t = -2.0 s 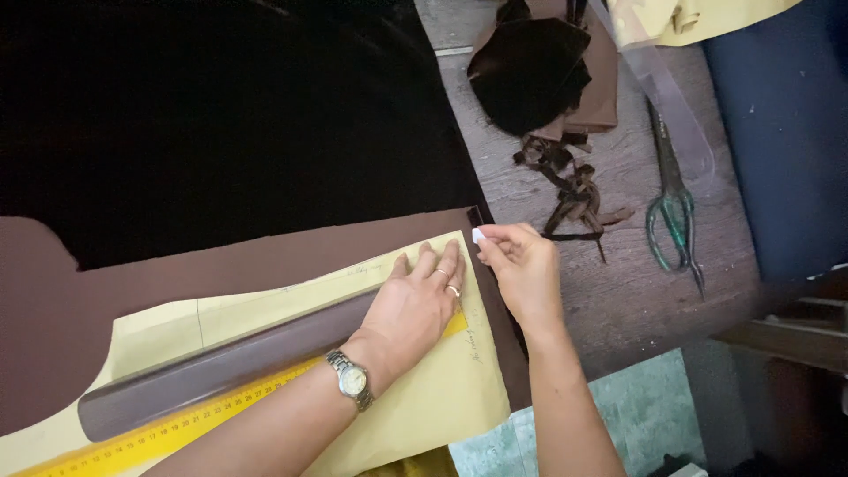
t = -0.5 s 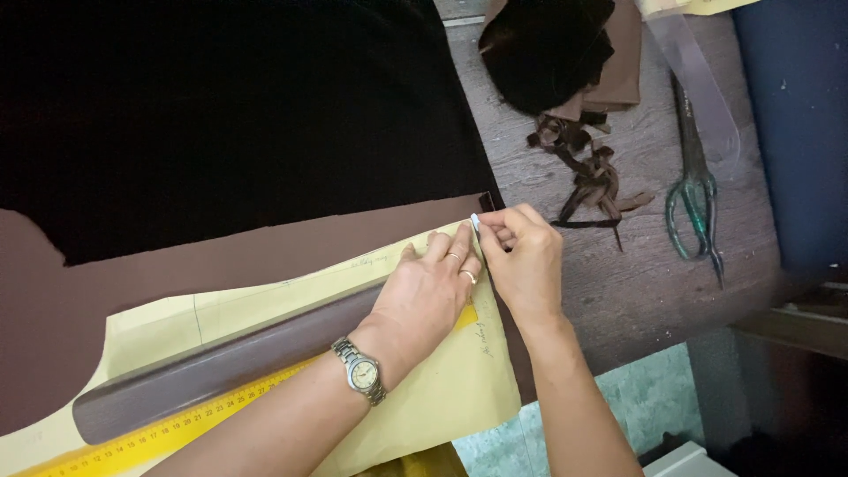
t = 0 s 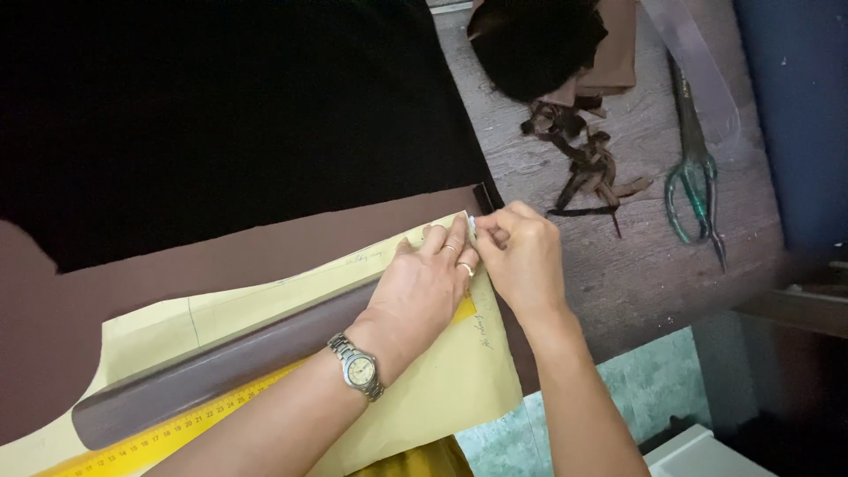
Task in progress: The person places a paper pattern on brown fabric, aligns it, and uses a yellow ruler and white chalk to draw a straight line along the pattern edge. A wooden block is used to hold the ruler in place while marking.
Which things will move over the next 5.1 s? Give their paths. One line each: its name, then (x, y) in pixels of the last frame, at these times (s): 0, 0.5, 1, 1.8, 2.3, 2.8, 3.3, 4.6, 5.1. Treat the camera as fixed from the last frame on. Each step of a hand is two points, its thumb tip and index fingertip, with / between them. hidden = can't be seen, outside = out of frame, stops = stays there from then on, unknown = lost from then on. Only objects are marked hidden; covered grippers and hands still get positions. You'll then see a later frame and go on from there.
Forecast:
white tailor's chalk: (472, 224) (476, 228) (476, 235) (482, 248) (492, 267) (488, 265) (502, 287) (503, 304) (509, 326)
left hand: (455, 283)/(462, 249) (444, 285)/(462, 255) (448, 285)/(464, 257) (443, 291)/(465, 276) (443, 295)/(469, 279) (443, 296)/(471, 288) (464, 320)/(479, 304) (461, 350)/(485, 327) (462, 351)/(484, 326)
right hand: (482, 233)/(476, 225) (488, 237)/(480, 224) (487, 244)/(479, 235) (494, 257)/(485, 245) (503, 277)/(496, 266) (499, 275)/(492, 266) (514, 295)/(508, 284) (517, 311)/(509, 303) (520, 333)/(516, 330)

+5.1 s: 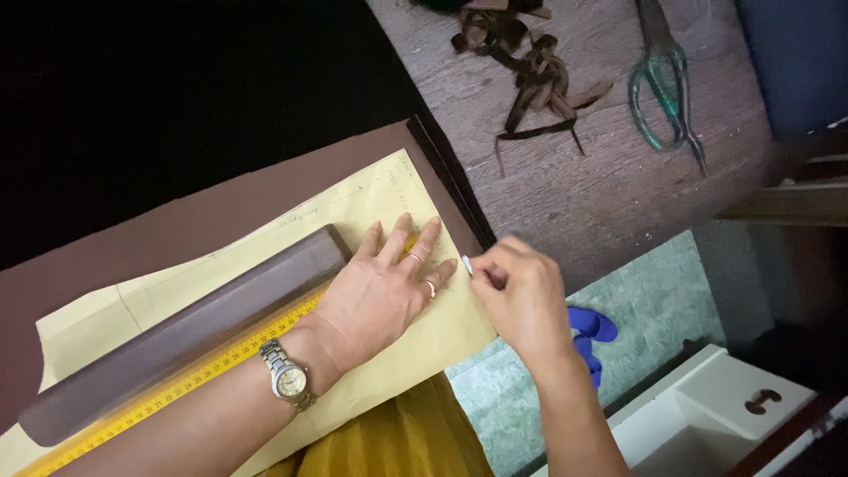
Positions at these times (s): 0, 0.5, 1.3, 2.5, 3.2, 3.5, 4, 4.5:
white tailor's chalk: (466, 265) (466, 261) (476, 278) (486, 293) (496, 317) (492, 308) (493, 317) (497, 323)
left hand: (421, 298)/(444, 269) (417, 306)/(445, 284) (427, 326)/(450, 300) (428, 352)/(473, 318) (436, 357)/(483, 316) (438, 359)/(486, 324) (439, 358)/(487, 324) (441, 363)/(488, 331)
right hand: (479, 271)/(473, 268) (481, 267)/(473, 262) (492, 285)/(482, 281) (497, 297)/(493, 296) (506, 322)/(507, 335) (503, 312)/(502, 323) (505, 326)/(503, 337) (508, 327)/(504, 335)

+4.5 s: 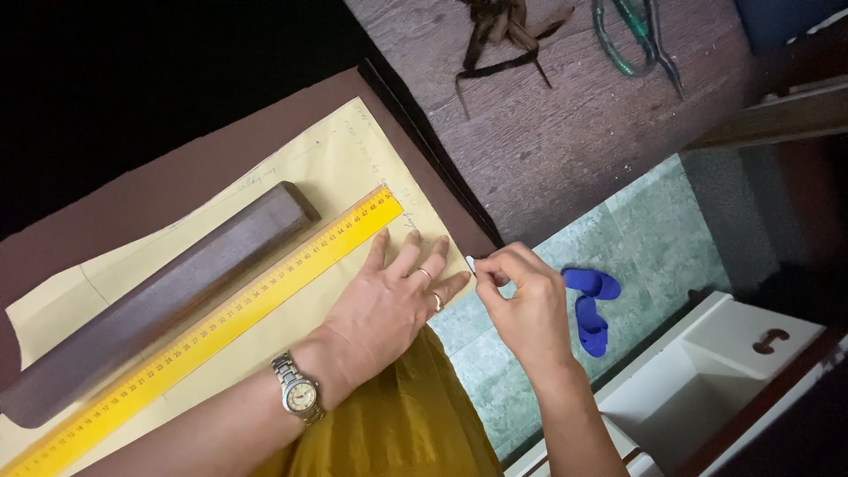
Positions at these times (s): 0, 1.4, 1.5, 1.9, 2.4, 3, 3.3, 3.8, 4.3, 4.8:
white tailor's chalk: (470, 265) (475, 279) (474, 278) (502, 305) (414, 301) (230, 287) (101, 236) outside outside outside
left hand: (421, 314)/(467, 278) (425, 315)/(471, 282) (424, 315)/(471, 281) (416, 316)/(469, 282) (413, 306)/(406, 313) (224, 293)/(236, 305) (22, 346)/(10, 327) (80, 312)/(48, 307) stops
right hand: (483, 268)/(478, 276) (491, 286)/(484, 288) (489, 284)/(483, 290) (508, 313)/(505, 320) (427, 313)/(426, 302) (254, 293)/(244, 288) (118, 244)/(98, 229) outside outside outside

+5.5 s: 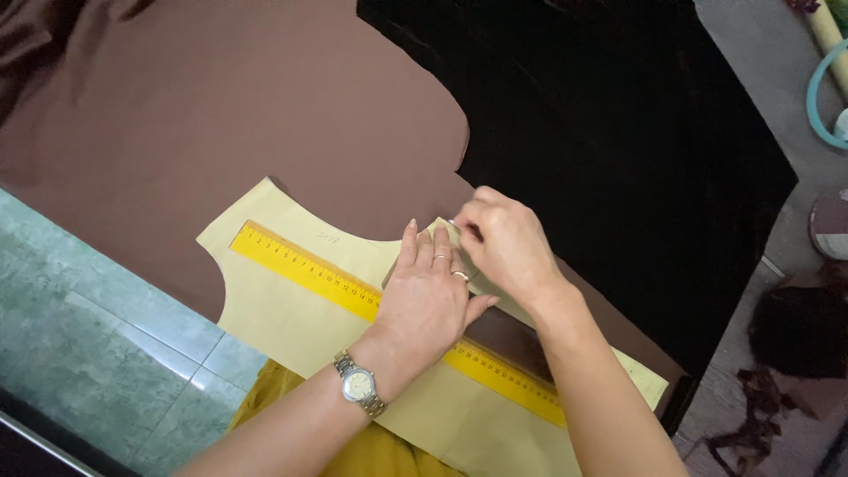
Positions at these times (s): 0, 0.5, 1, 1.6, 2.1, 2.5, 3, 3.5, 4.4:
white tailor's chalk: (453, 223) (457, 224) (482, 240) (473, 234) (501, 252) (491, 246) (495, 244) (494, 241) (486, 240)
left hand: (500, 299)/(453, 252) (498, 298)/(457, 247) (499, 297)/(461, 248) (504, 298)/(472, 253) stops
right hand: (466, 228)/(466, 236) (474, 231)/(465, 228) (494, 245)/(489, 246) (487, 239)/(480, 240) (513, 257)/(508, 260) (502, 254)/(495, 246) (503, 254)/(500, 248) (500, 254)/(496, 253) (490, 250)/(487, 253)

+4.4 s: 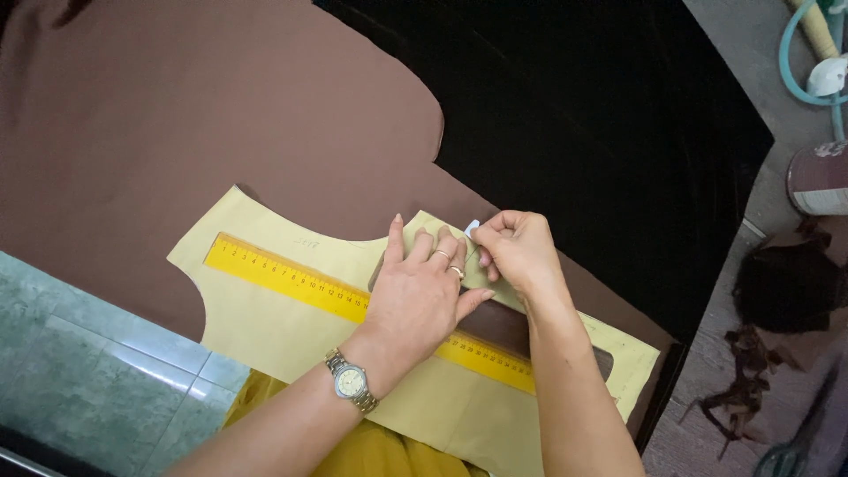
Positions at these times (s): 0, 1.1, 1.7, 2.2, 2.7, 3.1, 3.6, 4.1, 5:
white tailor's chalk: (472, 229) (488, 240) (486, 243) (485, 241) (505, 250) (501, 254) (499, 255) (521, 237) (475, 234)
left hand: (490, 292)/(458, 245) (492, 293)/(464, 249) (497, 294)/(471, 255) (497, 293)/(470, 253) (508, 303)/(478, 260) (514, 315)/(482, 265) (514, 316)/(483, 266) (513, 317)/(483, 264) (505, 308)/(469, 252)
right hand: (477, 239)/(474, 242) (494, 249)/(488, 252) (493, 251)/(485, 255) (493, 250)/(485, 251) (511, 259)/(504, 259) (510, 264)/(502, 265) (509, 264)/(500, 264) (525, 246)/(519, 247) (489, 238)/(478, 232)

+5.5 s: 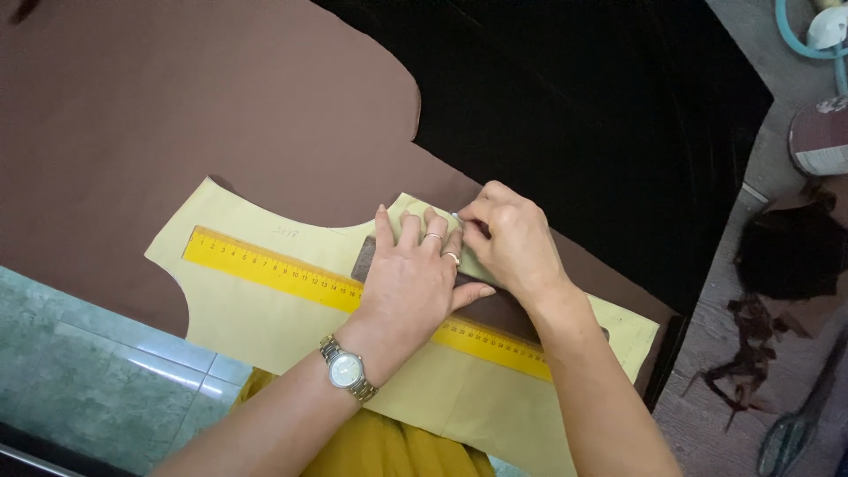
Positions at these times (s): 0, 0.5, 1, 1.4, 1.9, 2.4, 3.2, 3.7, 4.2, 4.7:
white tailor's chalk: (457, 217) (475, 227) (474, 229) (509, 242) (492, 242) (488, 239) (513, 254) (507, 254) (531, 265) (518, 260)
left hand: (490, 290)/(453, 234) (496, 291)/(462, 239) (499, 294)/(466, 243) (503, 294)/(466, 244) (519, 310)/(479, 256) (517, 307)/(481, 254) (529, 312)/(490, 262) (527, 313)/(493, 266) (540, 317)/(506, 273) (540, 321)/(510, 274)
right hand: (470, 223)/(461, 222) (493, 232)/(479, 227) (491, 234)/(481, 235) (522, 250)/(511, 246) (505, 247)/(496, 243) (501, 245)/(493, 242) (529, 259)/(519, 257) (521, 260)/(516, 263) (545, 270)/(537, 269) (531, 265)/(529, 268)

